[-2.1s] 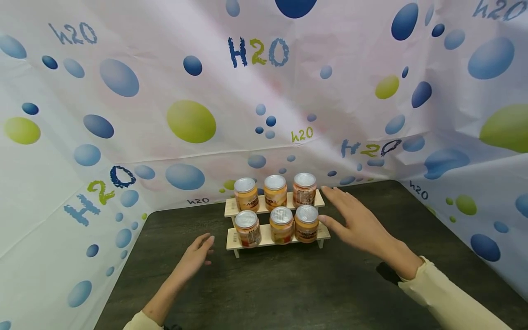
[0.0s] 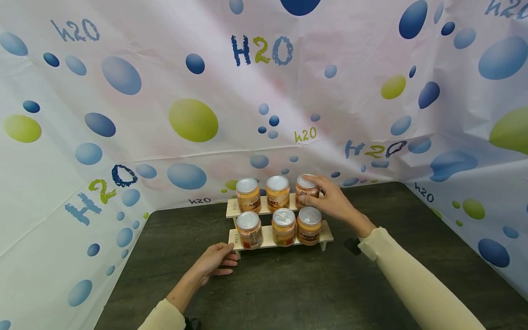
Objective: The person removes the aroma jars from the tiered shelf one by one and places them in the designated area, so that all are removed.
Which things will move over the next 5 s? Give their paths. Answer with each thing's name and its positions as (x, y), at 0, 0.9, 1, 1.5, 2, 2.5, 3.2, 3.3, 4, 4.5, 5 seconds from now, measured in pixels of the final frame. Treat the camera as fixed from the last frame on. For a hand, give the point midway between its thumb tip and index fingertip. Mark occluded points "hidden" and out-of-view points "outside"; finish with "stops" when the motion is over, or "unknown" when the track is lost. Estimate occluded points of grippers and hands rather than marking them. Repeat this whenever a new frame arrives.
orange aroma jar with silver lid: (307, 191) (307, 191) (307, 190) (308, 190) (310, 190) (317, 189) (328, 188) (330, 188) (346, 194) (349, 201) (348, 207)
right hand: (301, 187) (301, 188) (301, 188) (301, 188) (304, 186) (312, 182) (323, 181) (325, 181) (341, 186) (345, 193) (343, 199)

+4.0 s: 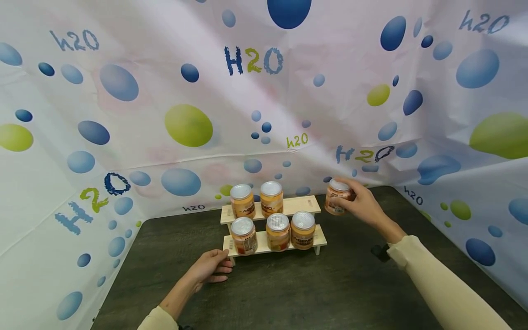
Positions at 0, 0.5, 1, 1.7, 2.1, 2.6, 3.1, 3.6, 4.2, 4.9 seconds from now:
orange aroma jar with silver lid: (337, 197) (340, 204) (339, 209) (336, 220) (334, 220) (332, 221) stops
right hand: (333, 189) (336, 196) (335, 203) (331, 213) (329, 214) (328, 216) (328, 217) (328, 220) (330, 222) (328, 202)

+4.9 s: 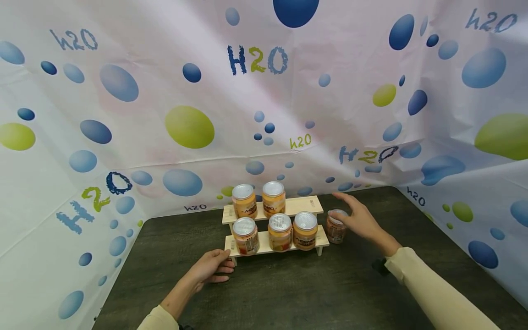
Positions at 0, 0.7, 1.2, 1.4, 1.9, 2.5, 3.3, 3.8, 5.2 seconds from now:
right hand: (331, 203) (308, 190) (297, 188) (293, 188) (283, 188) (274, 190) (268, 193) stops

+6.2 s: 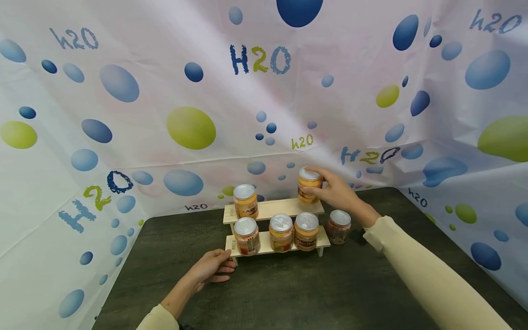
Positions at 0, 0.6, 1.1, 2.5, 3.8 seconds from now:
yellow-orange aroma jar with silver lid: (309, 185) (330, 186) (343, 187) (365, 206) (363, 221)
right hand: (303, 178) (324, 176) (339, 177) (361, 197) (358, 212)

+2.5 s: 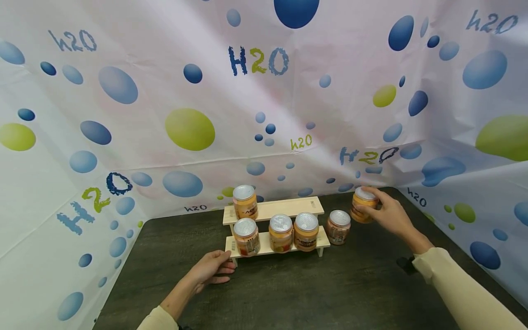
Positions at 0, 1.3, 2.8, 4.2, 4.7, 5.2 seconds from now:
yellow-orange aroma jar with silver lid: (364, 205) (362, 220) (364, 224) stops
right hand: (360, 197) (357, 212) (359, 216) (361, 220) (362, 217) (361, 201)

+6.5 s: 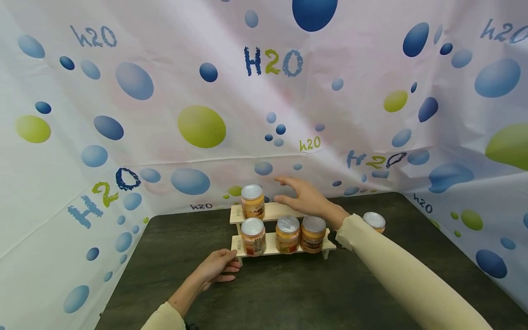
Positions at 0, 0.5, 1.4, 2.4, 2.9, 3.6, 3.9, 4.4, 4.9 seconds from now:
yellow-orange aroma jar with silver lid: (252, 202) (252, 202) (253, 202) (261, 199) (269, 195) (286, 190) (295, 189) (309, 191) (324, 196)
right hand: (273, 189) (252, 196) (245, 197) (252, 192) (261, 188) (280, 181) (291, 180) (306, 182) (321, 187)

